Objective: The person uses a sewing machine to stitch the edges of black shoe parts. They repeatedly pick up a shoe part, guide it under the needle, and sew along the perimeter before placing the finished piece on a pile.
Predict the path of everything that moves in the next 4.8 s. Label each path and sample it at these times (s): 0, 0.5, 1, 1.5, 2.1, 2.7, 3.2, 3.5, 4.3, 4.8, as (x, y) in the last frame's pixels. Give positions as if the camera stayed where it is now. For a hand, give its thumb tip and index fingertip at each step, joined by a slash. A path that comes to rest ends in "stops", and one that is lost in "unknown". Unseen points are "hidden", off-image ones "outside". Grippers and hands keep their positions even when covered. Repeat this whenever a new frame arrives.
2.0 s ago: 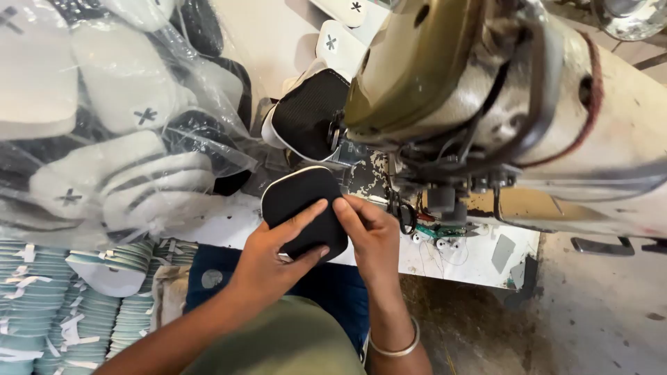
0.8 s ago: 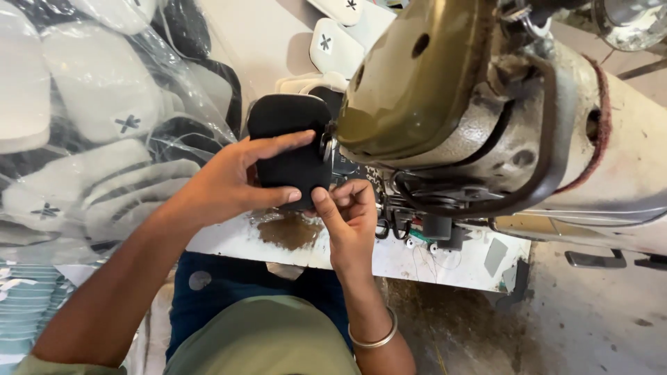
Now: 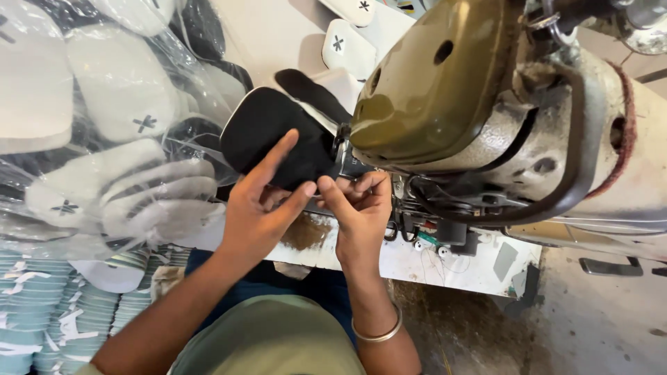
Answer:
black shoe tongue with white backing: (277, 139) (279, 159) (288, 160) (301, 127) (314, 109) stops
black shoe tongue with white backing: hidden hidden hidden hidden hidden (238, 226) (275, 254) (266, 257) (287, 258) (300, 180)
left hand: (309, 190)/(291, 134) (287, 192)/(274, 153) (307, 209)/(300, 176) (320, 182)/(317, 141) (271, 253)/(277, 229) (224, 276)/(239, 262) (264, 262)/(268, 225) (280, 286)/(286, 252) (302, 290)/(307, 254) (324, 209)/(310, 153)
right hand: (334, 181)/(361, 187) (347, 170)/(367, 185) (340, 176)/(358, 191) (503, 232)/(544, 252) (475, 260)/(480, 240) (276, 224)/(267, 210) (321, 263)/(319, 248) (302, 283)/(310, 258) (325, 255)/(345, 244) (340, 167)/(362, 179)

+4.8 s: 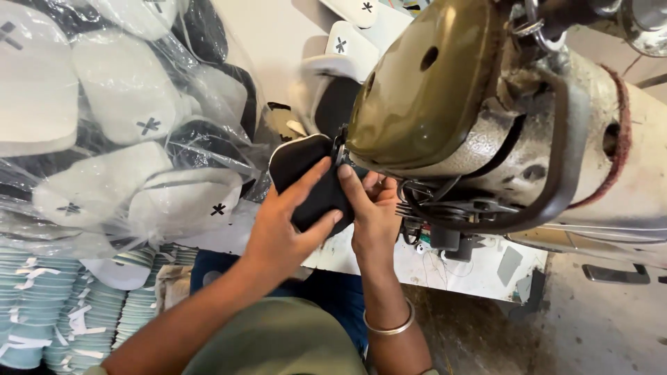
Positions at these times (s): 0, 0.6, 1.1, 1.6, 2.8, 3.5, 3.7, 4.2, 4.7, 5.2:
black shoe tongue with white backing: (310, 185) (307, 164) (314, 137) (286, 141) (301, 156) (293, 142) stops
black shoe tongue with white backing: (185, 202) (185, 202) (185, 202) (185, 202) (185, 202) (185, 202) (185, 202) (241, 201) (279, 241) (284, 250)
left hand: (333, 214)/(320, 160) (316, 206)/(327, 142) (317, 185)/(339, 116) (324, 186)/(304, 125) (315, 198)/(311, 171) (289, 220)/(277, 184) (255, 258)/(256, 236) (229, 280)/(224, 259) (240, 240)/(236, 202) (288, 289)/(291, 259)
right hand: (349, 172)/(370, 184) (337, 196)/(357, 201) (338, 184)/(362, 198) (343, 178)/(360, 195) (336, 190)/(357, 197) (563, 260)/(584, 277) (341, 244)/(357, 219) (251, 239)/(270, 207) (308, 276)/(311, 257) (312, 286)/(311, 268)

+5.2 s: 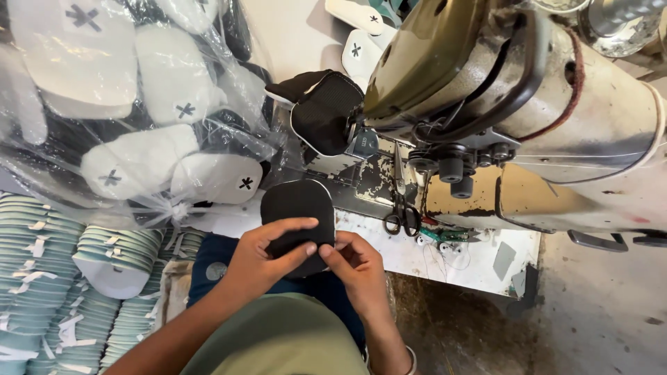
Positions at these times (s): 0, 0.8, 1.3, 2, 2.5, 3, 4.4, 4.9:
black shoe tongue with white backing: (298, 226) (317, 171) (316, 152) (324, 118) (295, 133) (299, 137) (338, 114) (335, 107)
left hand: (308, 247)/(311, 222) (343, 191)/(332, 143) (332, 179)/(339, 129) (330, 146)/(348, 93) (324, 164)/(312, 124) (301, 146)/(294, 118) (345, 144)/(350, 119) (258, 244)/(260, 228)
right hand: (327, 249)/(325, 237) (353, 148)/(373, 164) (348, 173)/(365, 176) (348, 156)/(365, 168) (342, 159)/(362, 167) (354, 149)/(370, 166) (535, 224)/(567, 242) (255, 195)/(268, 170)

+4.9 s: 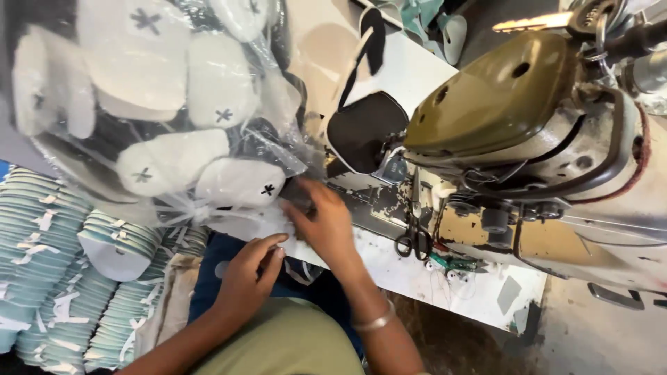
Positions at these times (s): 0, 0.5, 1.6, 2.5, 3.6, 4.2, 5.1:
black shoe tongue with white backing: (241, 182) (322, 262) (328, 235) (359, 169) (372, 129) (347, 139) (358, 156)
left hand: (281, 254)/(285, 237) (273, 235)/(298, 237) (336, 271)/(347, 245) (372, 204)/(382, 152) (372, 168)/(396, 121) (339, 151)/(329, 124) (362, 200)/(359, 175)
right hand: (285, 205)/(301, 182) (355, 257)/(342, 249) (347, 279)/(359, 247) (385, 181)/(403, 185) (385, 175)/(399, 192) (381, 178)/(400, 196) (385, 185)/(403, 198)

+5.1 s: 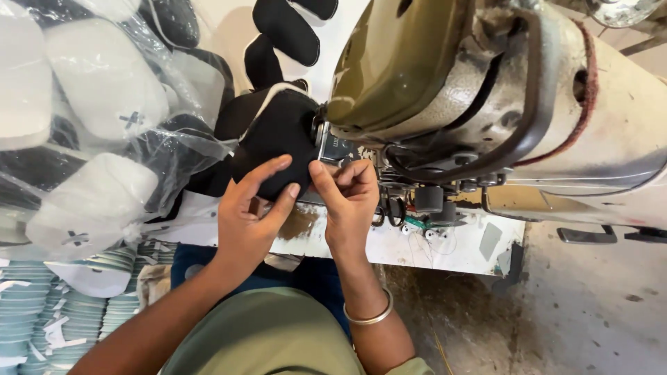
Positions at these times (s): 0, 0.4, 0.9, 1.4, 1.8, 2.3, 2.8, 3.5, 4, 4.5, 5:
black shoe tongue with white backing: (275, 143) (286, 114) (281, 104) stops
black shoe tongue with white backing: hidden hidden hidden (217, 184) (198, 190) (245, 236) (255, 226) (263, 243) (247, 253) (271, 247) (289, 190)
small white strip: hidden hidden hidden hidden hidden hidden (273, 282) (264, 291) (380, 229) hidden hidden
left hand: (295, 192)/(285, 164) (308, 160)/(299, 124) (279, 182)/(272, 147) (222, 273)/(229, 255) (201, 249)/(196, 225) (238, 257)/(247, 230) (256, 246)/(259, 208) (262, 275)/(275, 233) (249, 279)/(256, 237) (283, 283)/(287, 240) (315, 224)/(301, 167)
right hand: (319, 168)/(343, 180) (413, 189)/(448, 199) (544, 228)/(557, 236) (201, 194)/(222, 156) (190, 194)/(210, 166) (287, 244)/(290, 229) (295, 261)/(301, 236) (275, 296)/(274, 291) (386, 220)/(392, 215) (303, 261)/(302, 231) (313, 170)/(316, 166)

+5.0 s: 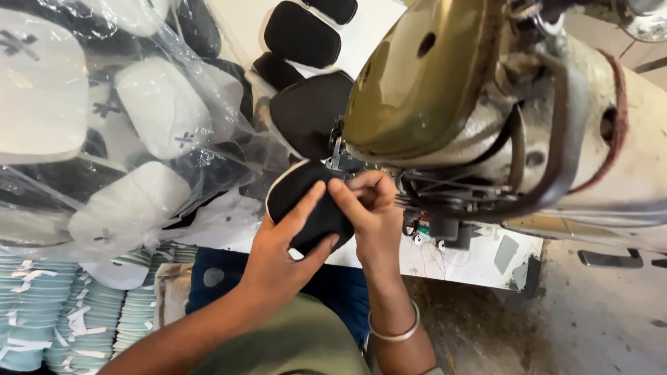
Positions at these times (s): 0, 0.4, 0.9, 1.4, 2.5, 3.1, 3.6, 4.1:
black shoe tongue with white backing: (311, 207) (309, 168) (311, 155) (310, 131) (300, 169) (311, 134) (299, 125) (299, 125)
left hand: (335, 243)/(324, 187) (325, 207)/(326, 143) (312, 191)/(328, 130) (315, 173)/(338, 115) (312, 210)/(304, 181) (327, 172)/(320, 132) (286, 229)/(287, 211) (241, 272)/(245, 259)
right hand: (335, 187)/(338, 184) (341, 185)/(363, 183) (337, 191)/(352, 191) (337, 178)/(357, 194) (347, 172)/(369, 190) (479, 220)/(498, 241) (512, 253)/(535, 253) (211, 187)/(235, 163)

